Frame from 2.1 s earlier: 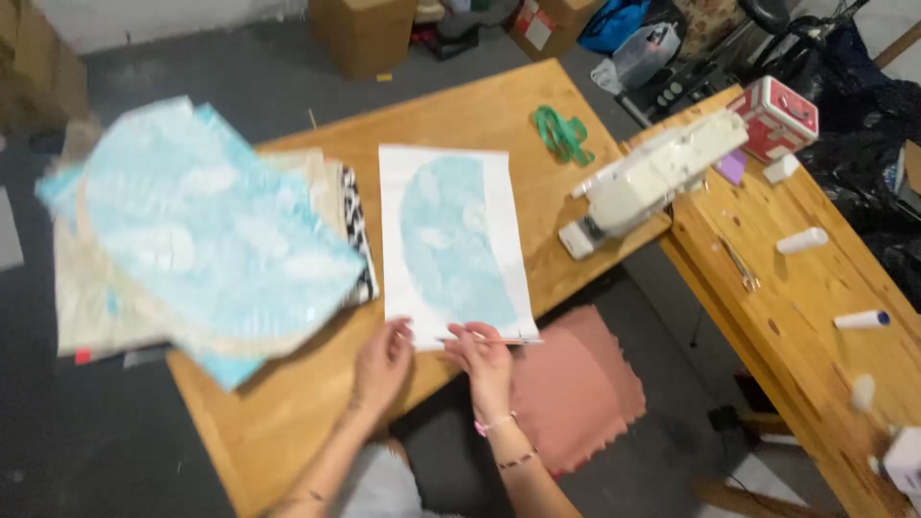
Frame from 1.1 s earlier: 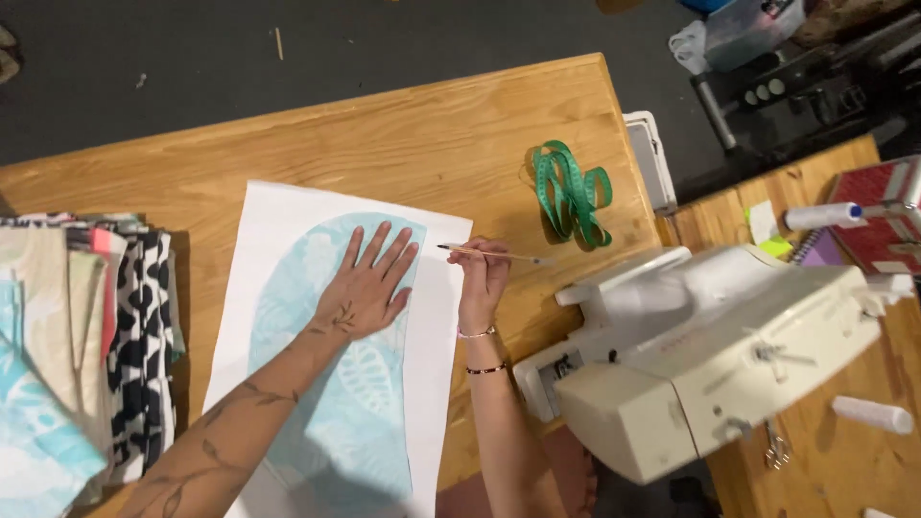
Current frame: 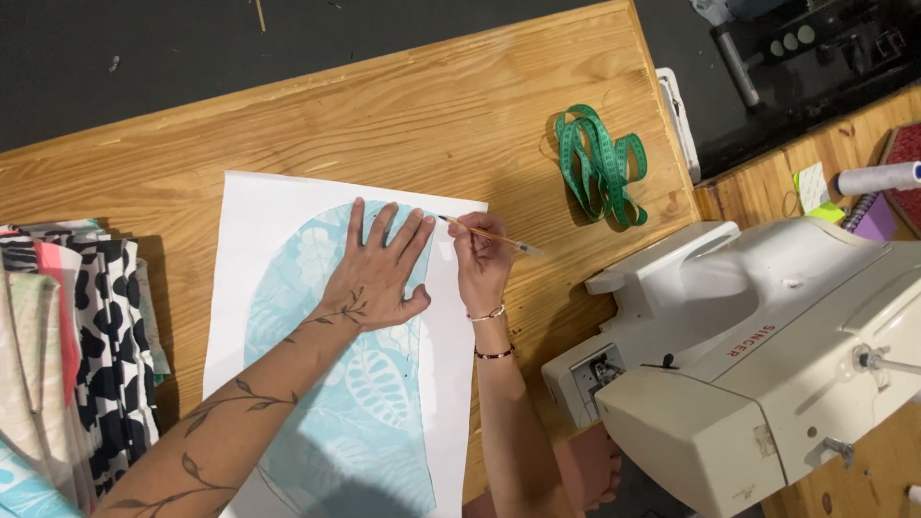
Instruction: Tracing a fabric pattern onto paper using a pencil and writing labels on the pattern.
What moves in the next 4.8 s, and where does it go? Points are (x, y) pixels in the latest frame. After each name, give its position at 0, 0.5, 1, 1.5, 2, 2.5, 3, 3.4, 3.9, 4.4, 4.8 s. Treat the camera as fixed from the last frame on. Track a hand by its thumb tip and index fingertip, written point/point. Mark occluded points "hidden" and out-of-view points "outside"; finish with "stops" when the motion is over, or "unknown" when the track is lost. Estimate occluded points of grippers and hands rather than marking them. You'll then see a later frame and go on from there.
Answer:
orange and clear pen: (486, 235) (483, 236) (483, 247) (483, 263) (478, 283) (476, 305) (475, 335) (473, 362) (473, 383) (486, 395) (440, 327)
right hand: (463, 225)/(466, 226) (461, 227)/(465, 228) (460, 238)/(463, 241) (455, 258)/(460, 262) (450, 281)/(455, 283) (445, 305)/(450, 307) (441, 336)/(446, 337) (440, 358)/(445, 363) (439, 381)/(444, 386) (452, 391)/(455, 397) (403, 377)/(440, 368)

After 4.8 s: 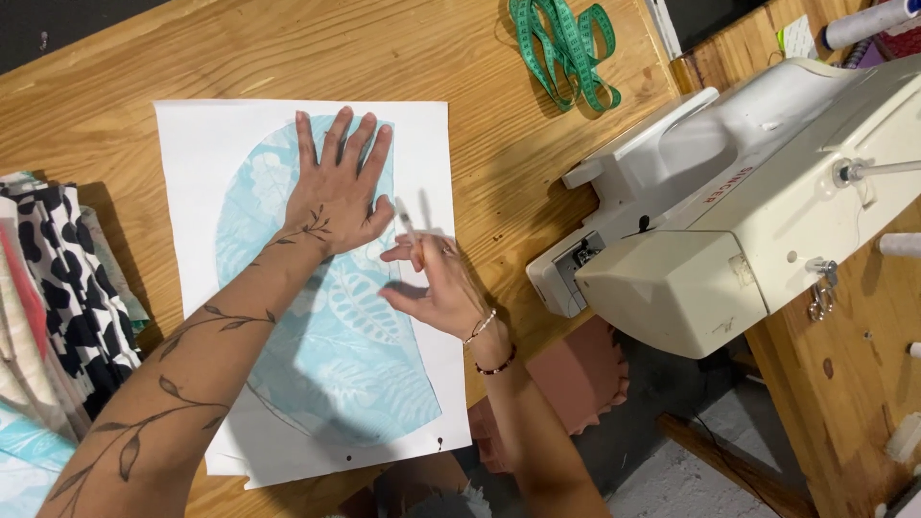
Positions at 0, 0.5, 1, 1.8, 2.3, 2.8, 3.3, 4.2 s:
orange and clear pen: (412, 235) (406, 241) (473, 278) (462, 240) (422, 231) (467, 299) (457, 295) (465, 330)
left hand: (381, 203)/(391, 131) (395, 301)/(389, 246) (407, 337)/(392, 280) (407, 339)/(386, 280) (407, 339)/(383, 277) (406, 339)/(391, 278) stops
right hand: (383, 290)/(417, 275) (386, 301)/(415, 276) (461, 297)/(445, 311) (453, 272)/(438, 290) (390, 274)/(402, 285) (424, 306)/(432, 305) (417, 300)/(418, 298) (428, 341)/(428, 338)

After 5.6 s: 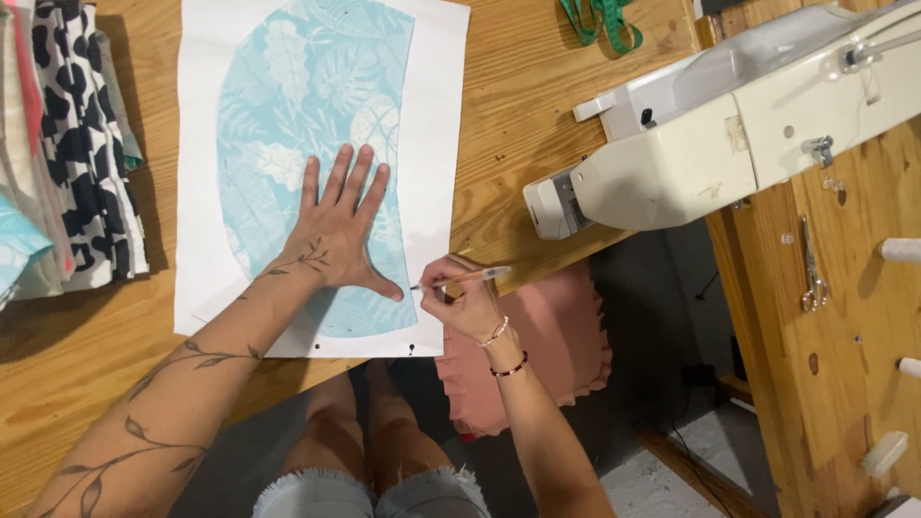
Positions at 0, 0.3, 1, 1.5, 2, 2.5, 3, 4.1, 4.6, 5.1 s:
orange and clear pen: (460, 279) (463, 291) (462, 308) (397, 216) (373, 91) (366, 57) (375, 58) (295, 11) (287, 19) (298, 12)
left hand: (404, 301)/(387, 166) (403, 302)/(387, 169) (404, 303)/(386, 168) (406, 303)/(386, 170) (401, 301)/(381, 170) (338, 107)/(339, 113) (342, 39)/(355, 10) (345, 89)/(364, 43) (300, 48)/(348, 29) (303, 37)/(340, 18)
right hand: (426, 289)/(425, 286) (428, 300)/(426, 298) (430, 320)/(429, 317) (394, 191)/(362, 176) (350, 80)/(355, 44) (361, 63)/(356, 35) (363, 64)/(356, 37) (275, 0)/outside (273, 9)/(268, 7) (284, 1)/outside

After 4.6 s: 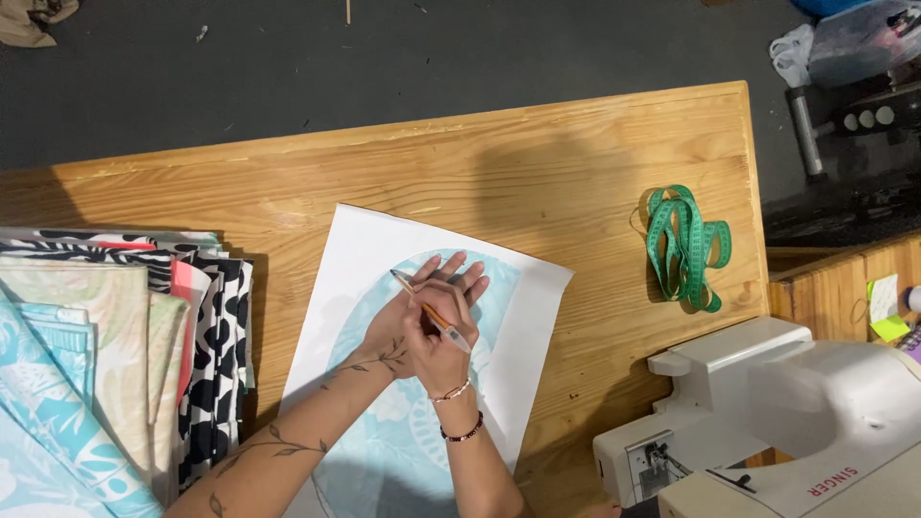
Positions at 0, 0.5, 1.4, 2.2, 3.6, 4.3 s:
orange and clear pen: (430, 311) (441, 304) (459, 299) (499, 296) (548, 321) (519, 275)
left hand: (416, 277)/(461, 263) (425, 279)/(459, 260) (477, 323)/(488, 283) (471, 336)/(486, 283) (481, 333)/(498, 276) (479, 337)/(490, 279)
right hand: (420, 298)/(416, 298) (431, 292)/(427, 291) (451, 285)/(447, 283) (490, 283)/(488, 281) (540, 307)/(539, 303) (503, 292)/(495, 294)

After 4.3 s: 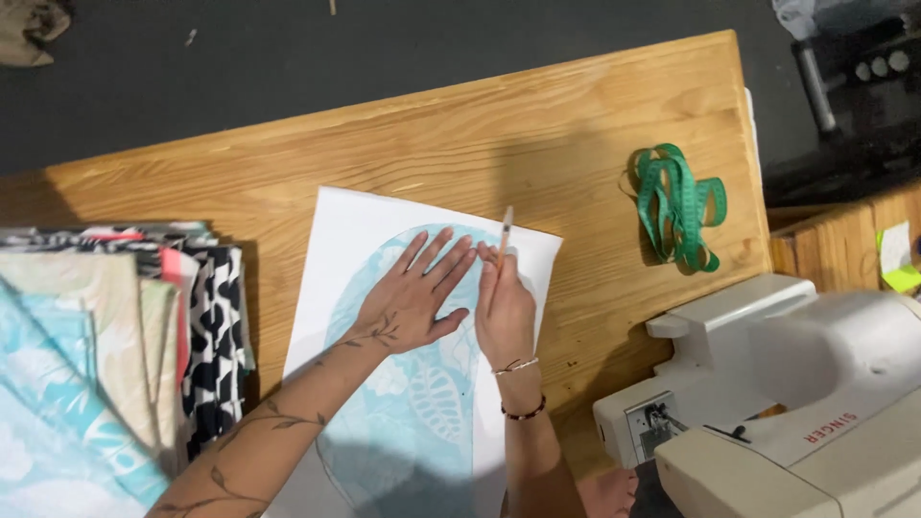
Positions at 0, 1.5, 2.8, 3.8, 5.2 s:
orange and clear pen: (504, 245) (436, 271) (393, 301) (365, 341) (342, 394)
left hand: (471, 310)/(478, 252) (421, 353)/(407, 295) (435, 361)/(408, 300) (397, 330)/(373, 311) (446, 356)/(417, 293)
right hand: (489, 262)/(483, 266) (407, 260)/(409, 260) (365, 294)/(365, 297) (342, 338)/(336, 344) (322, 398)/(319, 392)

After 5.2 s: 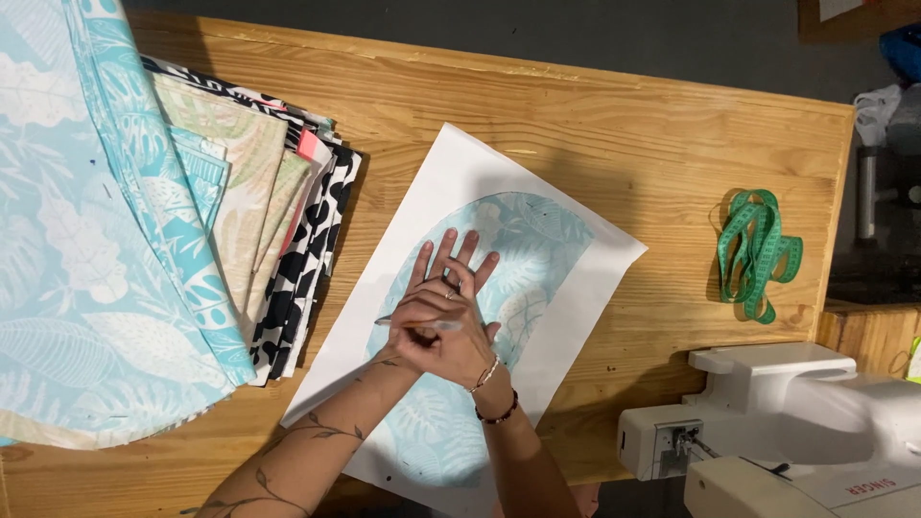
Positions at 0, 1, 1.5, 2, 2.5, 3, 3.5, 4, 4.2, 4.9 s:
orange and clear pen: (420, 324) (493, 249) (491, 252) (498, 336) (425, 345) (419, 357) (404, 388) (401, 402) (397, 412) (400, 429)
left hand: (499, 325)/(493, 257) (493, 330)/(476, 273) (482, 389)/(453, 341) (476, 393)/(448, 349) (469, 399)/(441, 347) (467, 400)/(439, 350) (473, 394)/(446, 347) (379, 378)/(410, 335) (403, 372)/(408, 339) (376, 411)/(398, 347)
right hand: (400, 322)/(400, 315) (479, 242)/(470, 217) (476, 247)/(467, 226) (464, 311)/(446, 301) (399, 338)/(400, 343) (393, 354)/(391, 360) (377, 385)/(375, 393) (375, 403)/(377, 407) (379, 405)/(382, 406) (391, 404)/(398, 399)

